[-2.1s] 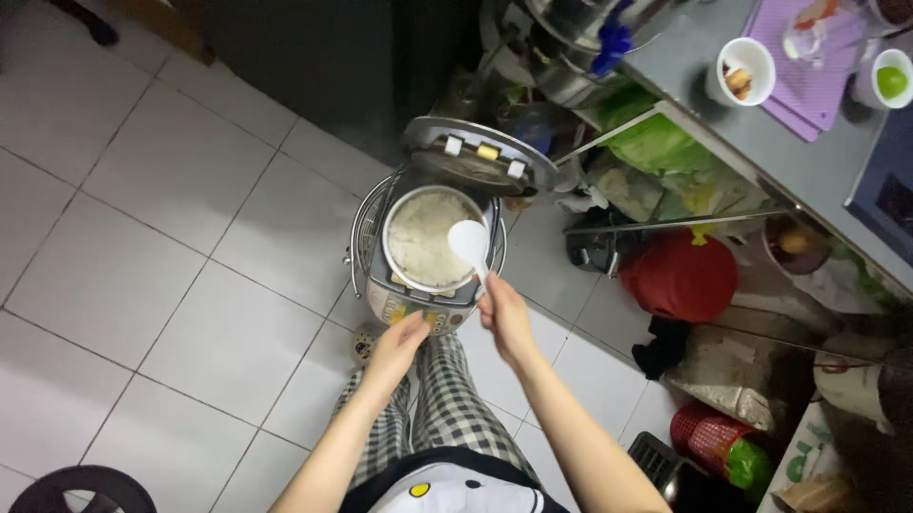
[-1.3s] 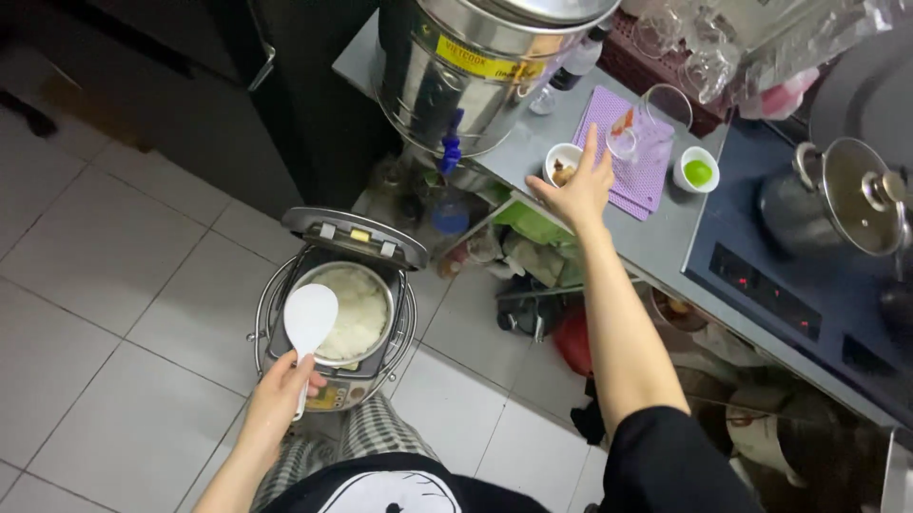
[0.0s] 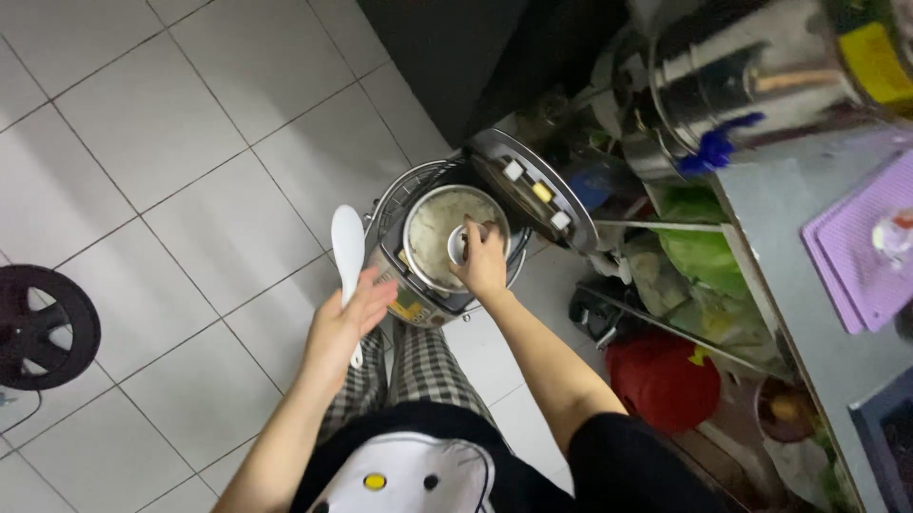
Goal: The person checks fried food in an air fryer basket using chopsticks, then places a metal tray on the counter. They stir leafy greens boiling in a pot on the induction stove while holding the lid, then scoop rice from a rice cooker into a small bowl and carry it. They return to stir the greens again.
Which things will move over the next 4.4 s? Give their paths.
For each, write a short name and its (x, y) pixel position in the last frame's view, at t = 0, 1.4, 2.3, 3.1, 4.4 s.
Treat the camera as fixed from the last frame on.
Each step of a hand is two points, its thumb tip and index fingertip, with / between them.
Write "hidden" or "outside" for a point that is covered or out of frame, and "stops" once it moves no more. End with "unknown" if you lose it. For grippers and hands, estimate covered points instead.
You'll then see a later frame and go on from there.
white rice paddle: (349, 268) (360, 242) (376, 232) (537, 288) (472, 328)
rice cooker lid: (534, 190) (534, 185) (486, 202) (529, 223) (529, 223)
left hand: (362, 277)/(376, 270) (370, 256)/(383, 251) (388, 244)/(400, 243) (516, 320)/(501, 289) (426, 332)/(432, 324)
right hand: (453, 267)/(468, 218) (615, 207)/(594, 190) (457, 242)/(435, 211) (505, 327)/(500, 319) outside/(609, 500)

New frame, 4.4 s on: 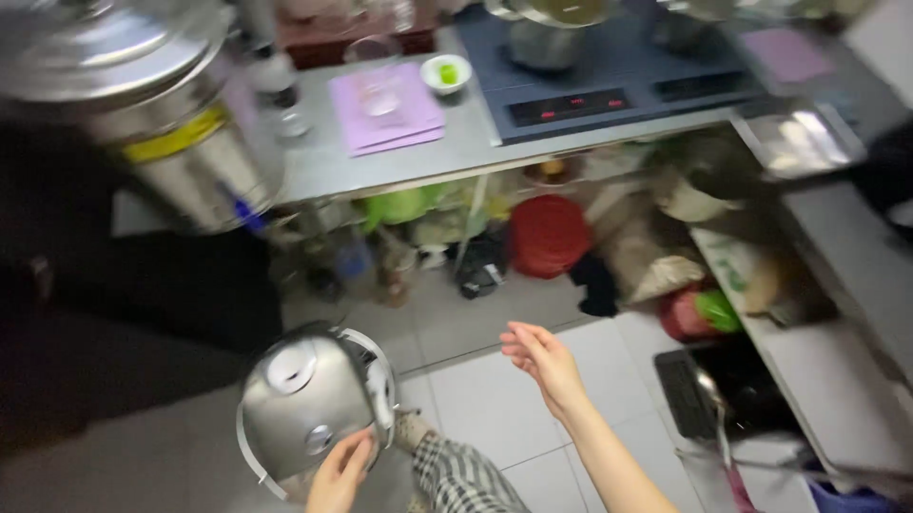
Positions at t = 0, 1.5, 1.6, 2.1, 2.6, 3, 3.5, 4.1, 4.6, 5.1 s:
glass pot lid with cream knob: hidden (605, 13) (605, 13) (605, 13) (605, 13) (597, 15) outside outside outside (517, 29)
left hand: (363, 441)/(368, 430) (640, 111)/(637, 115) (640, 102)/(635, 107) (653, 63)/(649, 70) outside/(639, 8) (552, 30)/(550, 33) (544, 38)/(542, 40) (547, 36)/(546, 38) (528, 43)/(526, 44) (505, 55)/(502, 55)
right hand: (521, 330)/(509, 324) (729, 102)/(712, 100) (705, 82)/(688, 85) (666, 49)/(651, 56) (661, 39)/(646, 60) (596, 10)/outside outside outside outside (502, 36)/(495, 19)

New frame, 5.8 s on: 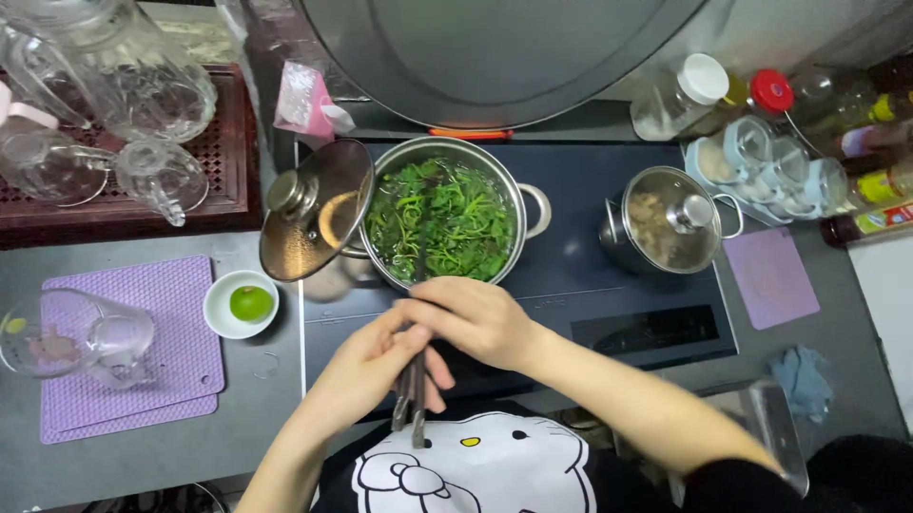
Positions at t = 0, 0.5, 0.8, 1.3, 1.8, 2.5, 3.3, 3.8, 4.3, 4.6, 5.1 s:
pair of long dark chopsticks: (417, 342) (527, 256) (483, 262) (569, 236) (538, 246) (474, 289) (500, 269) (513, 222) (566, 216) (511, 279) (535, 281)
left hand: (411, 326)/(431, 330) (344, 313)/(352, 299) (328, 309)/(335, 295) (317, 308)/(326, 295) (331, 309)/(337, 294) (341, 293)/(347, 280) (331, 291)/(337, 277) (324, 299)/(329, 286) stops
right hand: (424, 336)/(402, 312) (533, 251)/(521, 236) (482, 269)/(486, 262) (549, 231)/(548, 229) (526, 238)/(529, 237) (468, 282)/(469, 275) (483, 262)/(484, 261) (495, 199)/(498, 216) (531, 209)/(537, 198) (488, 275)/(485, 274) (519, 287)/(517, 277)

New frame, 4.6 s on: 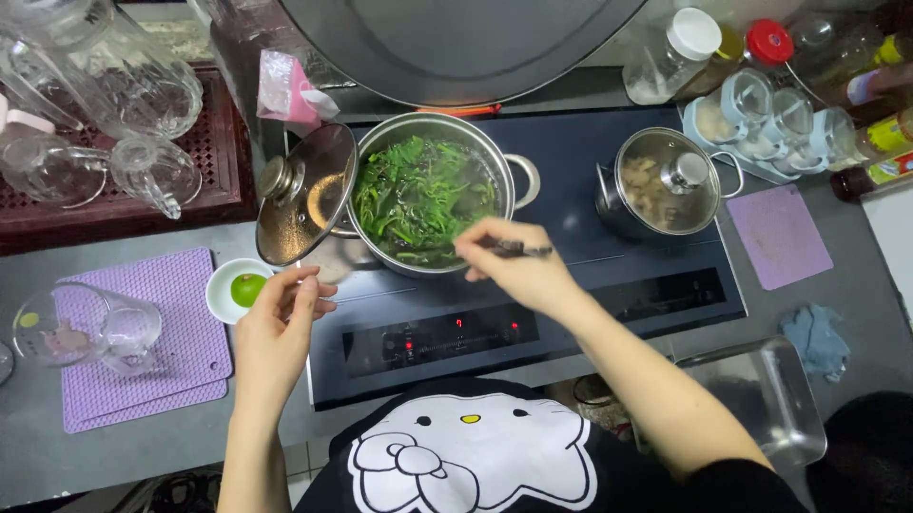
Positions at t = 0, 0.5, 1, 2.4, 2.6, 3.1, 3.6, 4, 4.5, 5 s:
pair of long dark chopsticks: (488, 251) (507, 248) (489, 157) (476, 271) (520, 214) (491, 153) (494, 257) (442, 147) (497, 276) (486, 261)
right hand: (464, 248)/(462, 248) (491, 256)/(489, 246) (482, 149)/(485, 153) (465, 268)/(466, 262) (494, 218)/(497, 216) (479, 147)/(481, 152) (475, 258)/(475, 250) (423, 151)/(429, 151) (476, 280)/(475, 266) (477, 278)/(475, 266)

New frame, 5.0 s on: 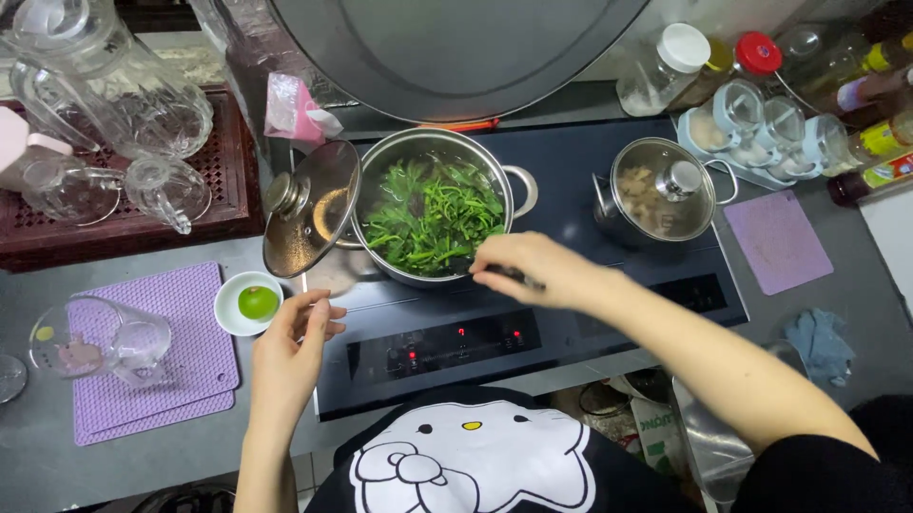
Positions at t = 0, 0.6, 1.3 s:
pair of long dark chopsticks: (491, 269) (496, 266) (474, 279)
left hand: (323, 305)/(328, 294) (331, 299)/(335, 287) (327, 276)/(330, 267)

